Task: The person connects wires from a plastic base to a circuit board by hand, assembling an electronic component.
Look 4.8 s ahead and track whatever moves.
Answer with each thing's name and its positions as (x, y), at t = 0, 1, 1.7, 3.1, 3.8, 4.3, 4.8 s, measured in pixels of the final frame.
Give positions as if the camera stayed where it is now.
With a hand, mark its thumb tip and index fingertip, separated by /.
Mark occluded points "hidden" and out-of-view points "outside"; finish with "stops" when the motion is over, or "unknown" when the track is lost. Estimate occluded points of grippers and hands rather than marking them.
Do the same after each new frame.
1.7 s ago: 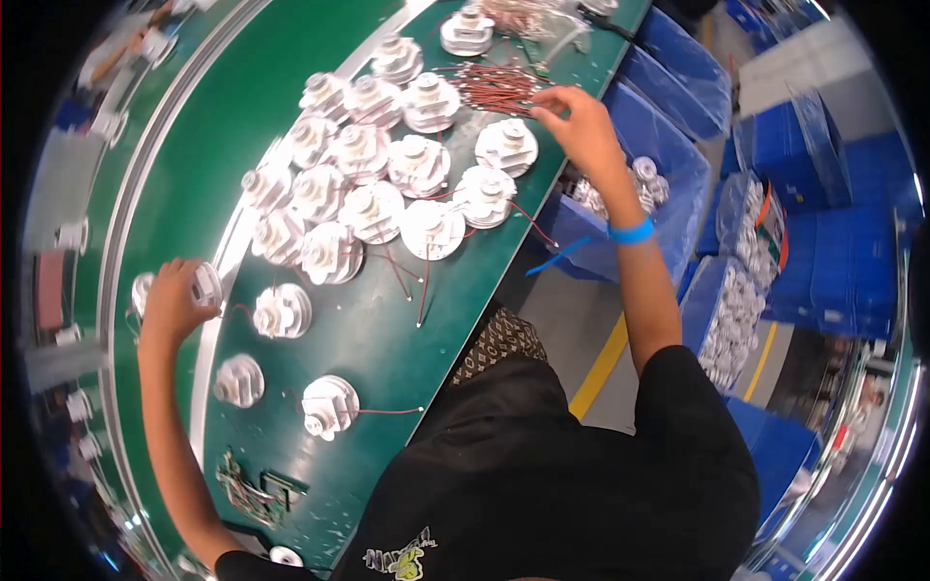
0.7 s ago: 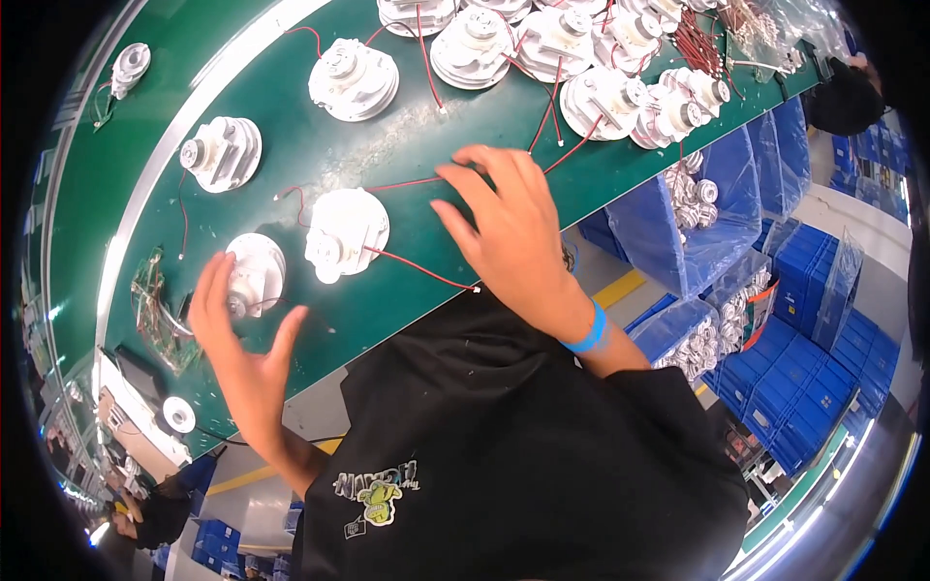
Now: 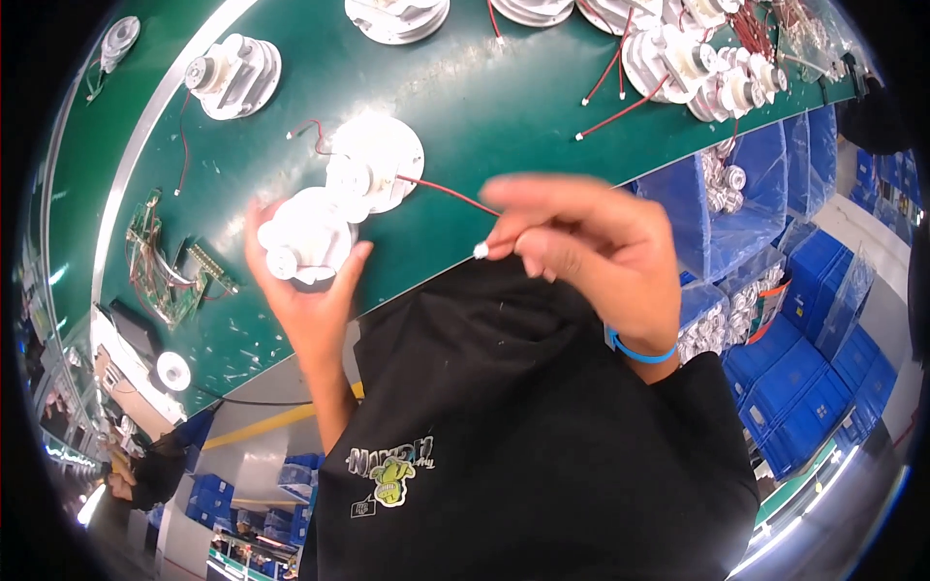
white plastic motor base: (308, 235) (348, 270) (346, 275) (573, 108) stops
wired pair of green circuit boards: hidden hidden hidden (112, 316) (356, 289) (258, 232) (285, 262)
red and black connector wire: (504, 243) hidden hidden (582, 186) stops
left hand: (378, 256)/(273, 199) (385, 257)/(278, 239) (377, 268)/(289, 241) (104, 299)/(94, 281) (317, 323)/(328, 284) (229, 280)/(198, 242) (230, 267)/(262, 203)
right hand: (530, 242)/(497, 206) (383, 273)/(394, 273) (371, 287)/(382, 281) (269, 283)/(229, 270) (426, 288)/(426, 271) (284, 116)/(275, 85) (291, 178)/(289, 153)

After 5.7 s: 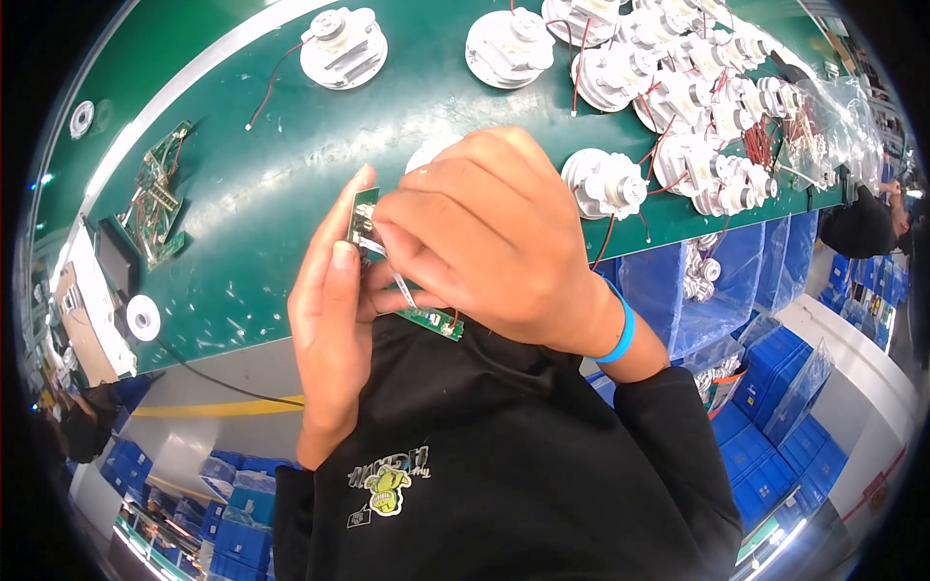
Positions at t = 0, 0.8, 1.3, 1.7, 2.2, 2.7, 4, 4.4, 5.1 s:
white plastic motor base: (432, 151) (432, 151) (432, 151) (432, 151) (432, 151) (432, 151) (131, 161) (150, 11) (150, 11)
wired pair of green circuit boards: (381, 259) (380, 260) (333, 278) (398, 282) (436, 274) (438, 267) (66, 148) hidden (115, 55)
red and black connector wire: hidden hidden hidden hidden hidden hidden hidden (731, 148) (753, 204)
left hand: (337, 241)/(361, 179) (327, 237)/(331, 177) (258, 232)/(293, 171) (304, 236)/(351, 177) (382, 236)/(383, 168) (385, 231)/(376, 170) unknown
right hand: (408, 220)/(406, 209) (391, 226)/(393, 202) (527, 222)/(537, 193) (531, 212)/(541, 201) (447, 239)/(446, 217) (442, 236)/(456, 223) (424, 298)/(390, 255) (741, 179)/(746, 180) (753, 231)/(751, 233)

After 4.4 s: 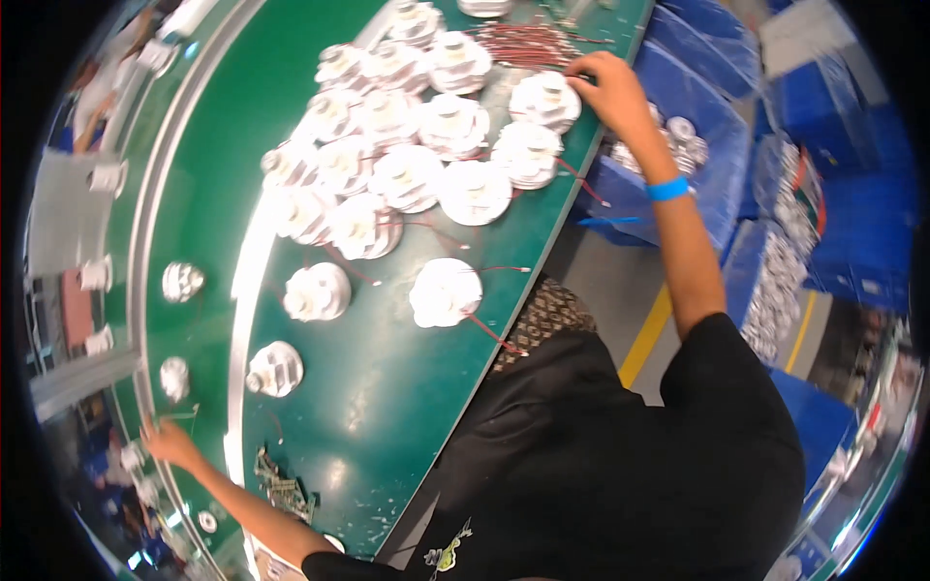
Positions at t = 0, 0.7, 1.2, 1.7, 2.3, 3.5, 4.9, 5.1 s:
white plastic motor base: (182, 280) (189, 320) (278, 467) (375, 420) (379, 422) (404, 410) (367, 421) (367, 421)
wired pair of green circuit boards: (169, 417) (184, 456) (202, 493) stops
red and black connector wire: (552, 70) (612, 84) (377, 375) (358, 423) (408, 393) (377, 386) (356, 413) (356, 413)
left hand: (154, 397)/(140, 390) (173, 314)/(162, 311) (281, 497)/(279, 455) (405, 410)/(335, 425) (414, 437)/(338, 407) (441, 412)/(363, 383) (277, 521)/(278, 514) (273, 519)/(269, 513)
right hand: (589, 78)/(594, 71) (641, 106)/(642, 109) (434, 370)/(407, 350) (384, 412)/(377, 404) (400, 405)/(397, 399) (410, 402)/(418, 403) (378, 328)/(362, 309) (376, 326)/(357, 312)

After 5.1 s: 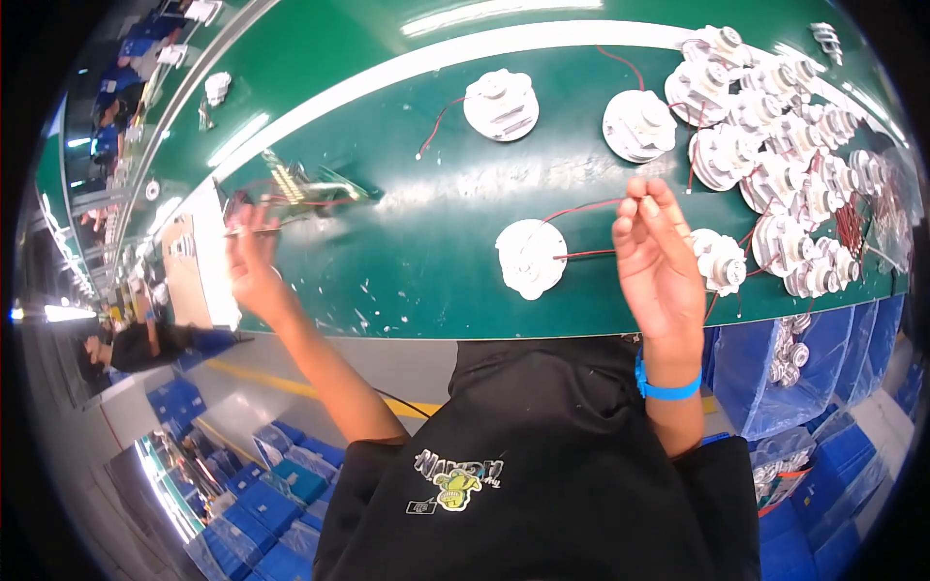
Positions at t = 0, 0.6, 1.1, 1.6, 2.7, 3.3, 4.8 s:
wired pair of green circuit boards: (262, 227) (251, 224) (259, 194) (270, 256) (495, 324) (494, 336) (478, 308)
red and black connector wire: (587, 254) (587, 254) (587, 254) (587, 254) (587, 254) (587, 254) (591, 232)
left hand: (243, 228)/(243, 217) (212, 237)/(215, 209) (223, 213)/(223, 191) (236, 264)/(233, 214) (485, 303)/(499, 262) (489, 316)/(511, 282) (454, 272)/(469, 232)
right hand: (653, 208)/(646, 179) (620, 231)/(591, 223) (605, 251)/(574, 251) (555, 255)/(539, 248) (528, 304)/(527, 293) (547, 334)/(545, 315) (621, 250)/(622, 235)

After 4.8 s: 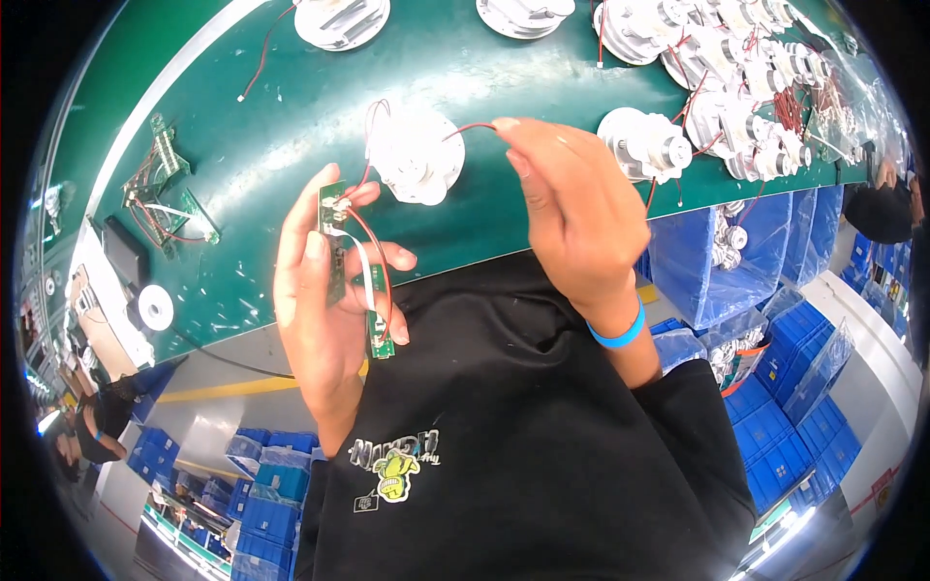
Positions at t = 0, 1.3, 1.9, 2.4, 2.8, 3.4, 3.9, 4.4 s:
white plastic motor base: (416, 154) (416, 154) (416, 154) (416, 154) (416, 154) (416, 154) (173, 10) hidden
wired pair of green circuit boards: (353, 261) (366, 241) (346, 229) (360, 236) (363, 227) (351, 228) hidden (123, 36)
red and black connector wire: (474, 128) (393, 179) (426, 196) (407, 202) (397, 183) (387, 187) hidden hidden
left hand: (306, 227)/(324, 171) (357, 240)/(328, 152) (326, 243)/(318, 167) (351, 235)/(335, 171) (346, 233)/(323, 153) (328, 229)/(311, 166) unknown
right hand: (520, 145)/(517, 124) (424, 224)/(421, 209) (431, 208)/(430, 208) (436, 207)/(433, 226) (418, 197)/(418, 216) (407, 220)/(393, 201) (805, 191)/(811, 188) (776, 176)/(783, 167)

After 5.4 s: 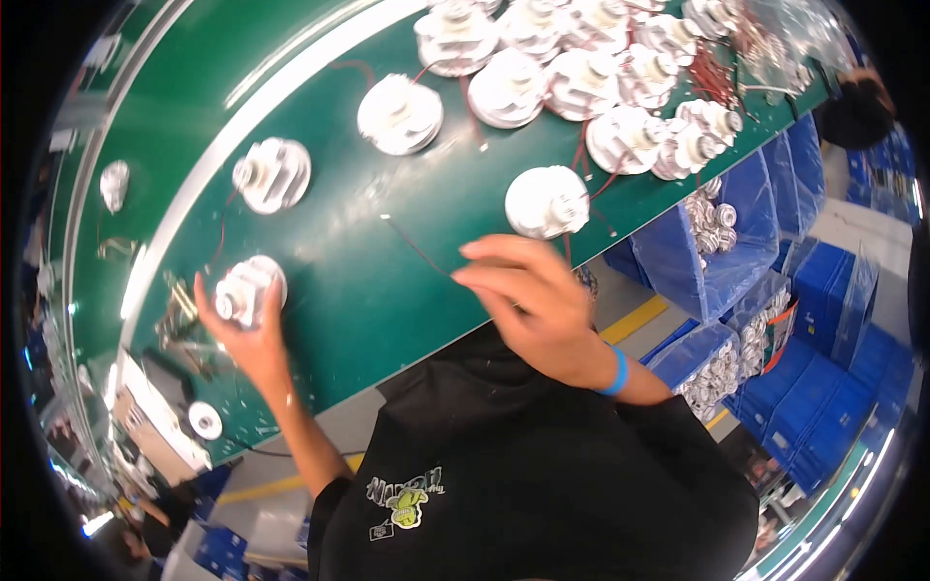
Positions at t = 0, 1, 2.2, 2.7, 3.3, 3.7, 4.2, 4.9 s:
white plastic motor base: (250, 290) (337, 306) (344, 304) (340, 306) (363, 294) stops
wired pair of green circuit boards: (192, 349) (192, 349) (192, 349) (192, 349) (192, 349) (181, 335) (285, 350) (306, 357)
red and black connector wire: (421, 250) (404, 303) (391, 304) (400, 310) (400, 305) (400, 305) (400, 305) hidden
left hand: (270, 283)/(197, 276) (382, 304)/(299, 277) (376, 305)/(299, 284) (377, 306)/(303, 298) (171, 363)/(153, 347) (166, 365)/(155, 345) (252, 380)/(238, 362) (244, 366)/(252, 334)
right hand: (475, 297)/(472, 275) (377, 308)/(365, 296) (365, 314)/(364, 299) (364, 309)/(366, 291) (377, 234)/(391, 172) (372, 165)/(358, 160) (351, 227)/(348, 195) (340, 295)/(317, 284)

